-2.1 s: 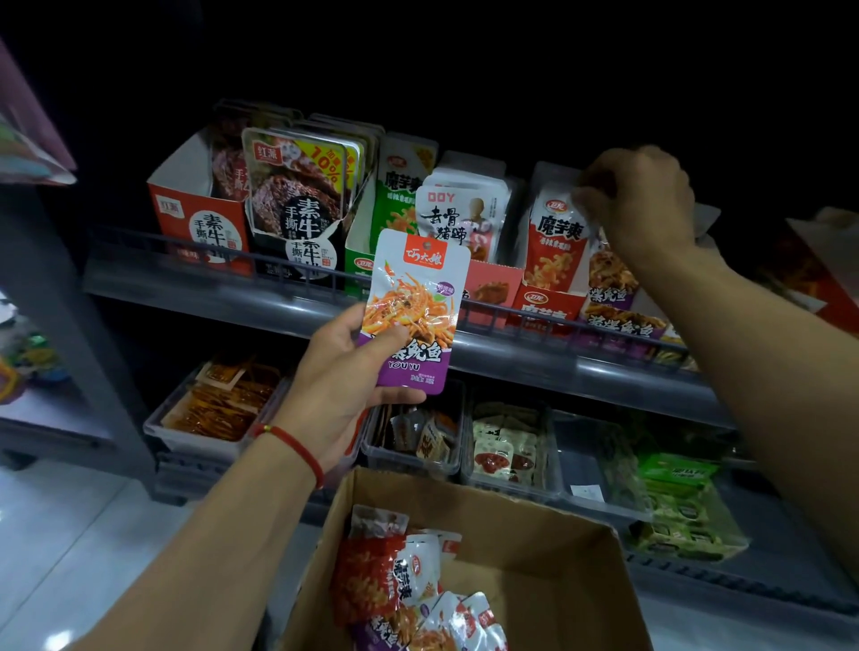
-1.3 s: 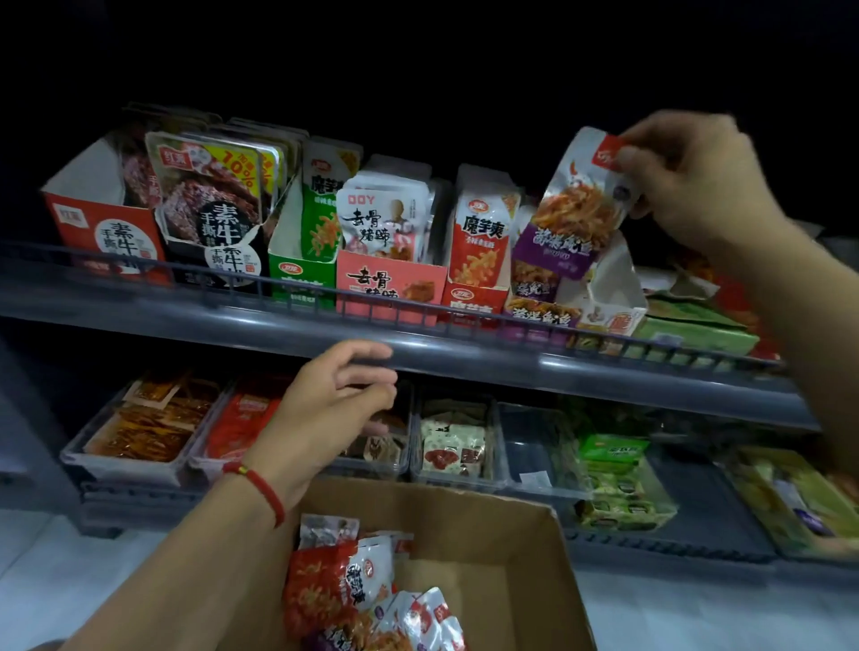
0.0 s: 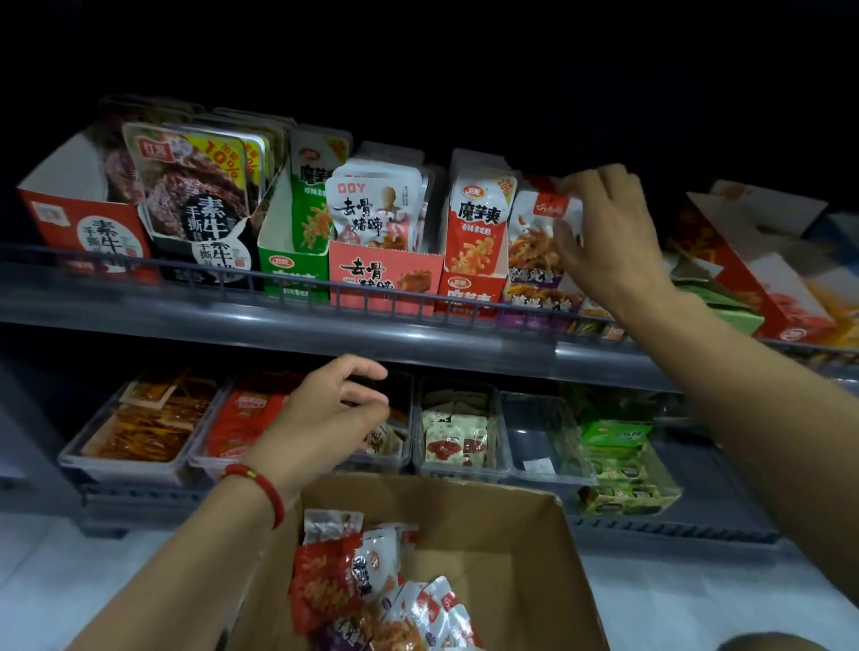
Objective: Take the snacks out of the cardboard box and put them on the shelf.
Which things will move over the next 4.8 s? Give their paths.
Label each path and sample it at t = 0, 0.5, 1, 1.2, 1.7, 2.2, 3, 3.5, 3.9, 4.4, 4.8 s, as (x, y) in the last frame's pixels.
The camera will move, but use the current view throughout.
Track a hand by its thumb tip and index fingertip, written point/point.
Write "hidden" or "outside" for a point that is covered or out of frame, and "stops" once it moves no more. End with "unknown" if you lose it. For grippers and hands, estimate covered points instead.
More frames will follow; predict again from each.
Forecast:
bunch of purple and white squid snack packets: (409, 623) (409, 623) outside outside outside (463, 645) (461, 484) (481, 481) (481, 463) (487, 488) (461, 455)
left hand: (385, 402)/(390, 375) (403, 588)/(411, 553) outside/(347, 633) (356, 649)/(357, 626) (368, 645)/(368, 624) (443, 629)/(439, 574) (422, 454)/(435, 453) (475, 495)/(469, 455) (441, 465)/(450, 463) (483, 512)/(474, 482) (466, 499)/(458, 439)
right hand: (560, 223)/(569, 183) (430, 574)/(425, 563) outside/(406, 621) outside/(421, 636) outside/(418, 617) outside/(441, 616) (515, 474)/(505, 448) (519, 461)/(505, 411) (557, 438)/(547, 398) (510, 445)/(513, 403) (453, 432)/(488, 368)

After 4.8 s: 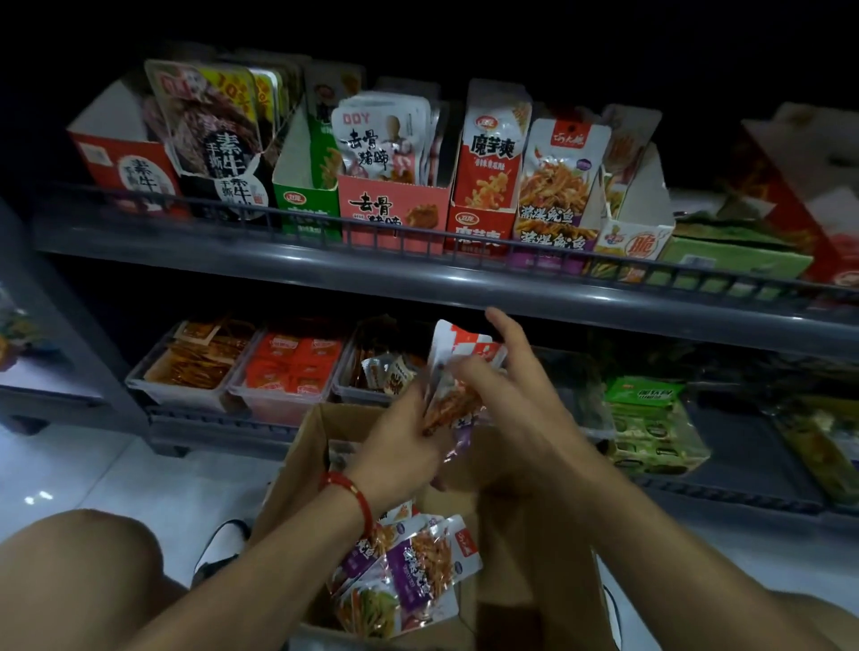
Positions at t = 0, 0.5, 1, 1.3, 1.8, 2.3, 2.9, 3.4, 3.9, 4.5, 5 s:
bunch of purple and white squid snack packets: (459, 385) (473, 366) (516, 355) (607, 175) (586, 159) (567, 187) (564, 192) stops
red konjac snack packet: (366, 490) (366, 490) (366, 490) (366, 490) (366, 490) (366, 490) (366, 490) (366, 490) (366, 490) (373, 494) (370, 511)
left hand: (462, 426)/(459, 371) (465, 409)/(479, 373) (490, 410)/(502, 351) (480, 352)/(460, 272) (494, 376)/(484, 293) (496, 383)/(492, 307) (491, 393)/(488, 317) (457, 397)/(464, 356) (376, 502)/(380, 478) (371, 537)/(370, 500) (387, 534)/(372, 489)
right hand: (446, 358)/(490, 303) (437, 336)/(467, 329) (518, 345)/(514, 305) (616, 154)/(623, 108) (584, 137)/(590, 86) (553, 180)/(555, 133) (551, 178)/(564, 105) (570, 156)/(585, 87) (447, 492)/(457, 488) (430, 545)/(424, 489) (462, 556)/(451, 526)

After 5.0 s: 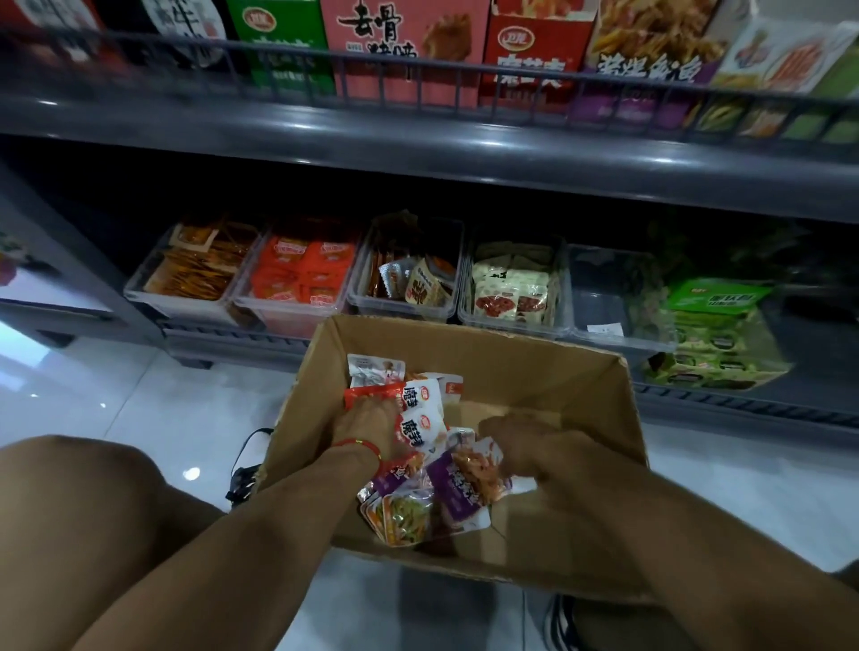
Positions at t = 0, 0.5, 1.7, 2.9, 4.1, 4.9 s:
purple and white squid snack packet: (476, 474) (516, 424) (627, 198) outside outside outside
red konjac snack packet: (396, 427) (475, 410) (483, 185) (468, 134) outside outside
left hand: (415, 448)/(398, 404) (500, 394)/(499, 369) (497, 251)/(485, 168) (463, 187)/(453, 113) (316, 151)/(300, 122) (318, 227)/(328, 198)
right hand: (494, 471)/(482, 441) (519, 366)/(527, 325) (672, 170)/(682, 176) outside outside (427, 215)/(425, 209)

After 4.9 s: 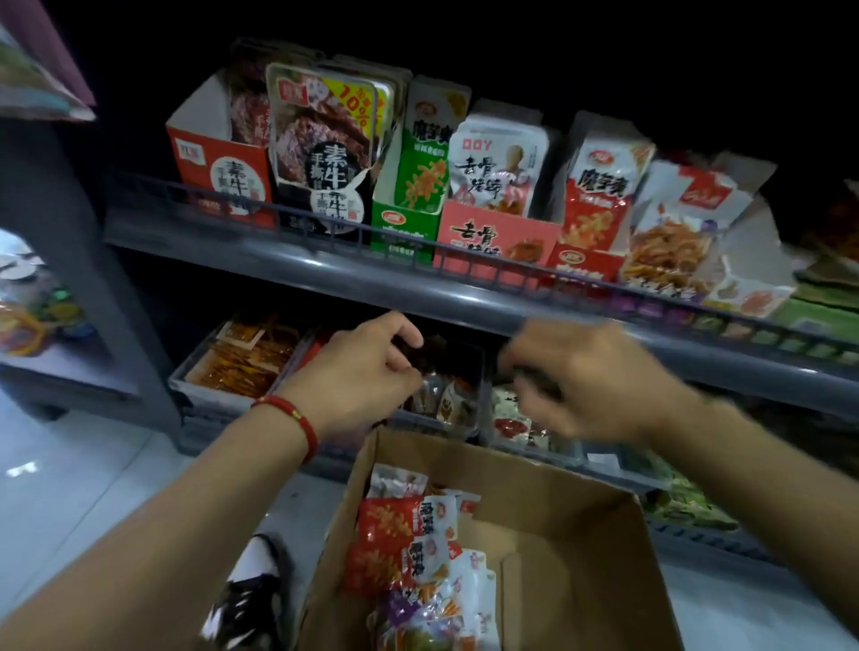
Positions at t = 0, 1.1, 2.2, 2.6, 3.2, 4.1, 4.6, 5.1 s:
purple and white squid snack packet: (423, 600) (415, 545) (479, 360) (545, 391) (496, 351) (475, 318) (483, 320) (532, 333)
red konjac snack packet: (396, 564) (431, 529) (580, 416) (565, 418) (686, 281) (600, 197) stops
left hand: (420, 369)/(429, 347) (424, 437)/(425, 415) (456, 365)/(452, 359) (540, 358)/(545, 398) (482, 360)/(469, 325) (459, 332)/(451, 305) (469, 331)/(458, 304) (517, 349)/(502, 322)
right hand: (515, 375)/(507, 366) (428, 550)/(415, 535) (635, 430)/(610, 416) (614, 382)/(611, 415) (749, 251)/(741, 248) (620, 167)/(640, 135) (632, 169)/(642, 118) (578, 312)/(580, 304)

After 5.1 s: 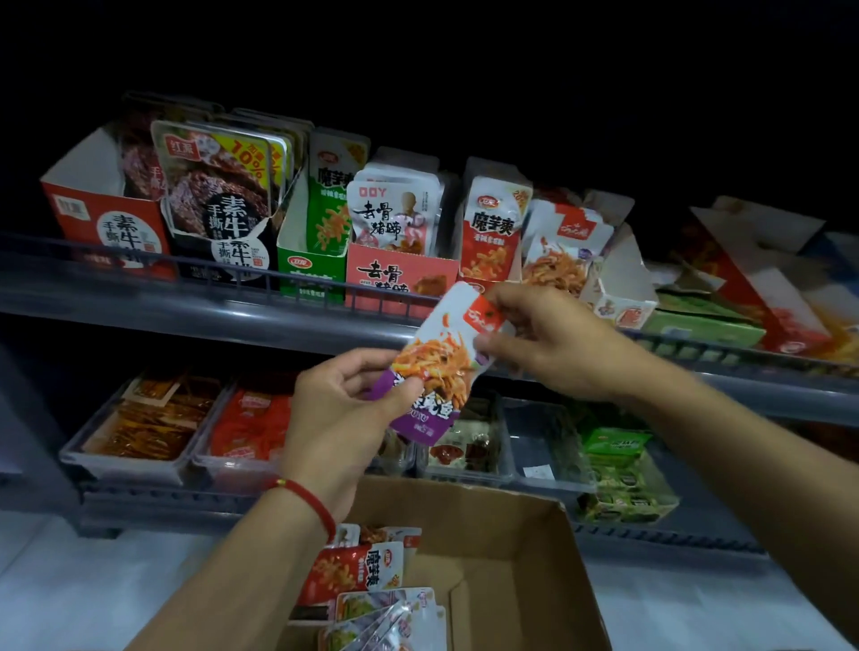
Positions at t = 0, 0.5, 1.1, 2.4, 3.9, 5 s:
purple and white squid snack packet: (440, 362) (599, 228) (559, 266) stops
bunch of white, orange and green snack packets: (393, 632) (393, 632) (393, 632) outside (565, 474) (749, 188)
left hand: (423, 380)/(407, 356) (413, 404)/(417, 372) (400, 400)/(406, 371) (362, 628)/(349, 616) (531, 510)/(532, 455) (479, 401)/(476, 370)
right hand: (475, 340)/(477, 332) (642, 193)/(639, 176) (589, 231)/(596, 206) outside/(377, 633) (559, 404)/(569, 437) (738, 212)/(755, 163)

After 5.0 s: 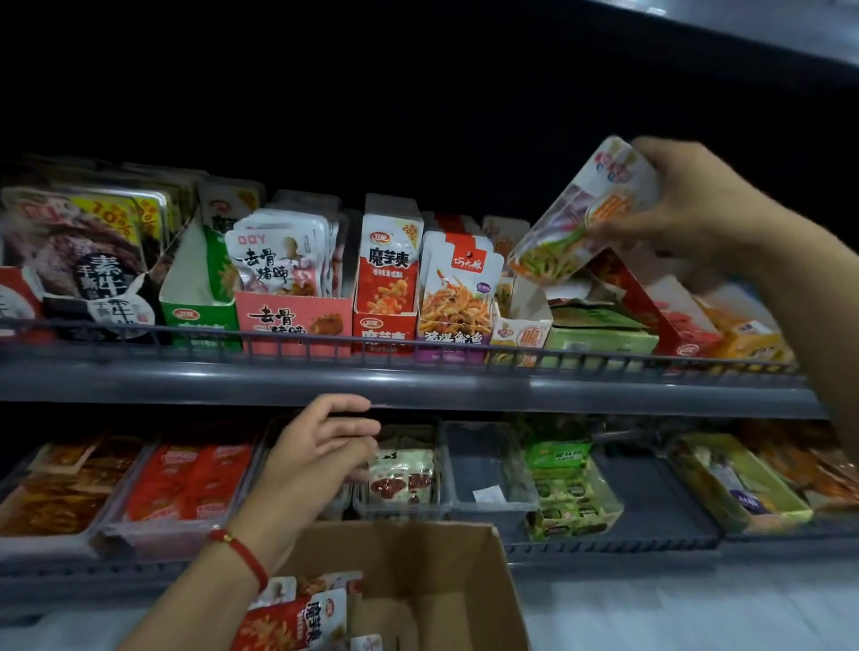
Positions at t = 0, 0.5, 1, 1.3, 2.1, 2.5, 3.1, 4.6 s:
bunch of white, orange and green snack packets: (584, 215) (527, 223) (524, 233) (511, 266) (502, 263) stops
bunch of white, orange and green snack packets: outside outside outside outside outside outside outside (435, 501)
left hand: (375, 439)/(371, 407) (372, 429)/(368, 403) (367, 453)/(365, 425) (370, 449)/(369, 422) (348, 500)/(360, 481) (299, 567)/(313, 538) (253, 568)/(266, 539) (413, 564)/(438, 504)
right hand: (591, 235)/(601, 189) (537, 226)/(548, 220) (526, 234)/(531, 207) (509, 262)/(516, 232) (547, 296)/(541, 285) outside/(339, 639) outside (451, 461)/(473, 465)

